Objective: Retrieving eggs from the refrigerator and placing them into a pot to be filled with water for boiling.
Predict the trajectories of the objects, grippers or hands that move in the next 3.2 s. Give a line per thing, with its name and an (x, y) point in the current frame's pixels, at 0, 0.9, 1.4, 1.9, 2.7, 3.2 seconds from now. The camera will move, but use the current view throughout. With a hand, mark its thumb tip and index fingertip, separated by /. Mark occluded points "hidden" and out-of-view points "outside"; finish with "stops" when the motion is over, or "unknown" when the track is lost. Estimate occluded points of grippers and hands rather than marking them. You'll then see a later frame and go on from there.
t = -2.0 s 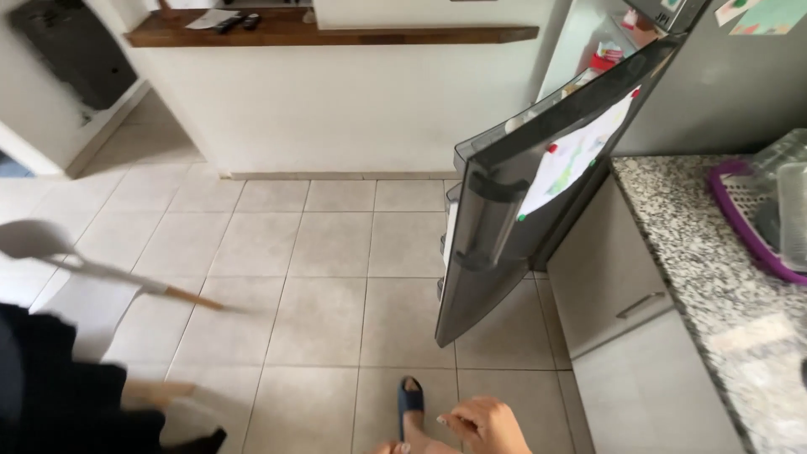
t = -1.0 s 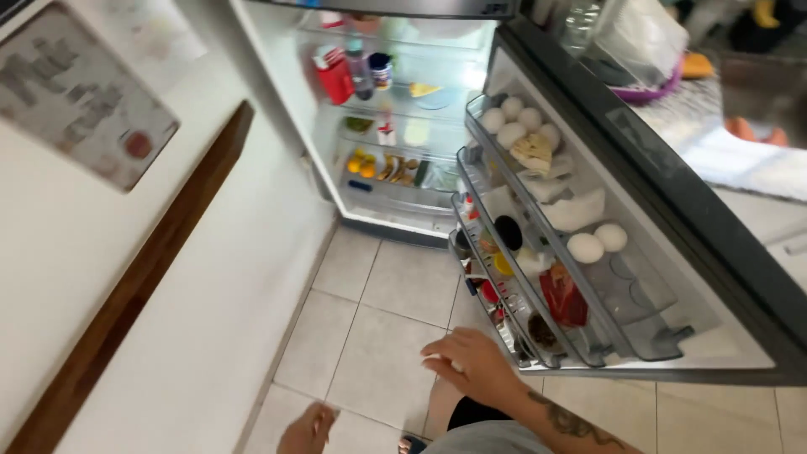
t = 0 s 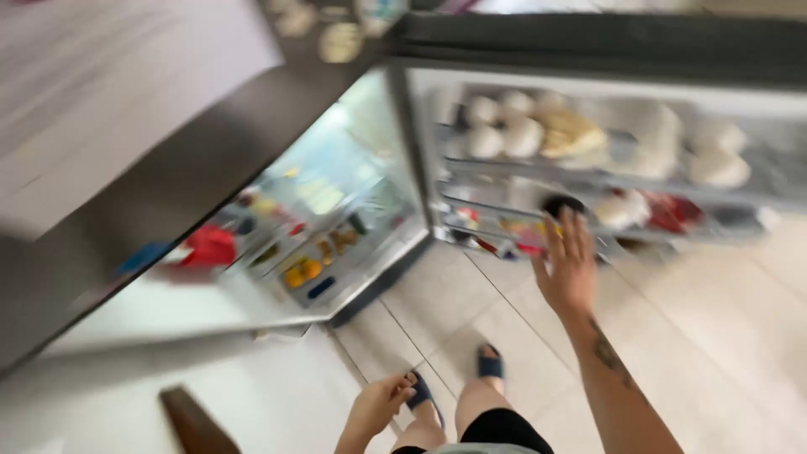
left hand: (412, 394)/(408, 398) (405, 349)/(400, 353) (402, 321)/(387, 299) (364, 299)/(363, 293) (305, 215)/(285, 203) (277, 206)/(273, 201)
right hand: (540, 252)/(555, 213) (527, 216)/(538, 195) unknown

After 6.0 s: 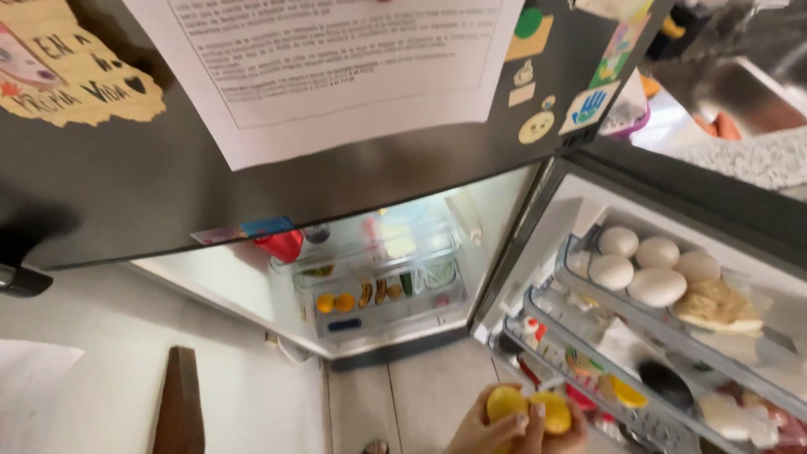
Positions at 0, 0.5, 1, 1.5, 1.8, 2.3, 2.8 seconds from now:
yellow lemon: (507, 405) (391, 405) outside outside outside outside outside
yellow lemon: hidden (459, 452) outside outside outside outside outside
left hand: (514, 414)/(511, 390) (385, 378)/(437, 409) outside outside outside outside outside

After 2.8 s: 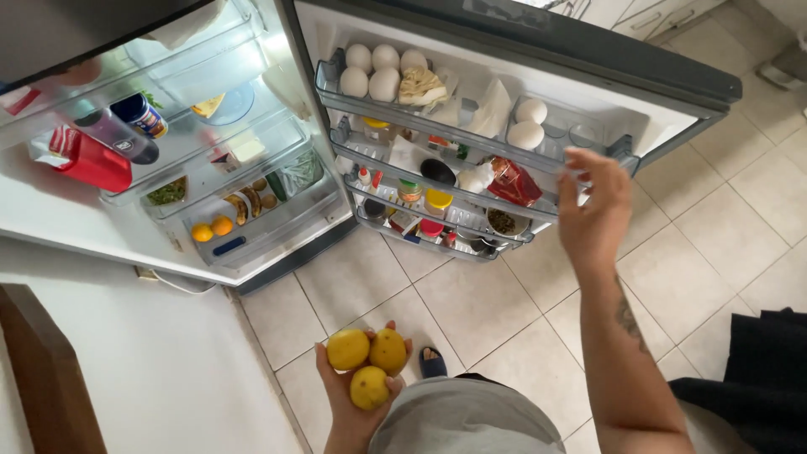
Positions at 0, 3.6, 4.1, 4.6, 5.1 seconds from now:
yellow lemon: (348, 349) outside hidden hidden hidden
yellow lemon: (369, 387) outside hidden hidden hidden
yellow lemon: (388, 351) outside hidden hidden hidden
right hand: (561, 177)/(557, 162) outside outside (614, 61)/(592, 56) outside

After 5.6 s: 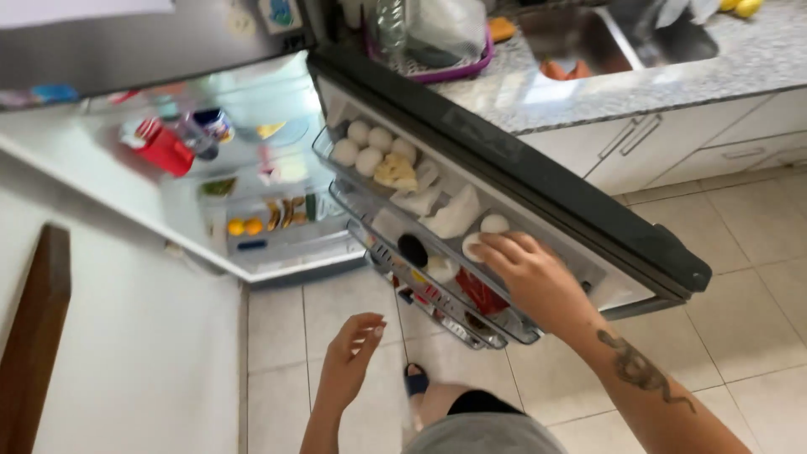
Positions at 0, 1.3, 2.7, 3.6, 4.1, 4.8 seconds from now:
white egg: (474, 247) (546, 280) (387, 225) (402, 249) (420, 281) outside
white egg: (494, 226) (491, 238) (414, 203) (433, 229) (456, 265) outside
white egg: (344, 153) (344, 153) (352, 170) (402, 222) (424, 249) outside
white egg: (369, 161) (369, 161) (369, 161) (373, 157) (365, 206) outside
left hand: (379, 328)/(382, 322) (479, 235)/(491, 209) (338, 168)/(338, 133) (371, 169)/(367, 142) (354, 190)/(387, 188) outside
right hand: (514, 266)/(481, 248) (554, 281)/(549, 266) (437, 191)/(392, 194) (454, 217)/(412, 215) (486, 258)/(441, 245) outside

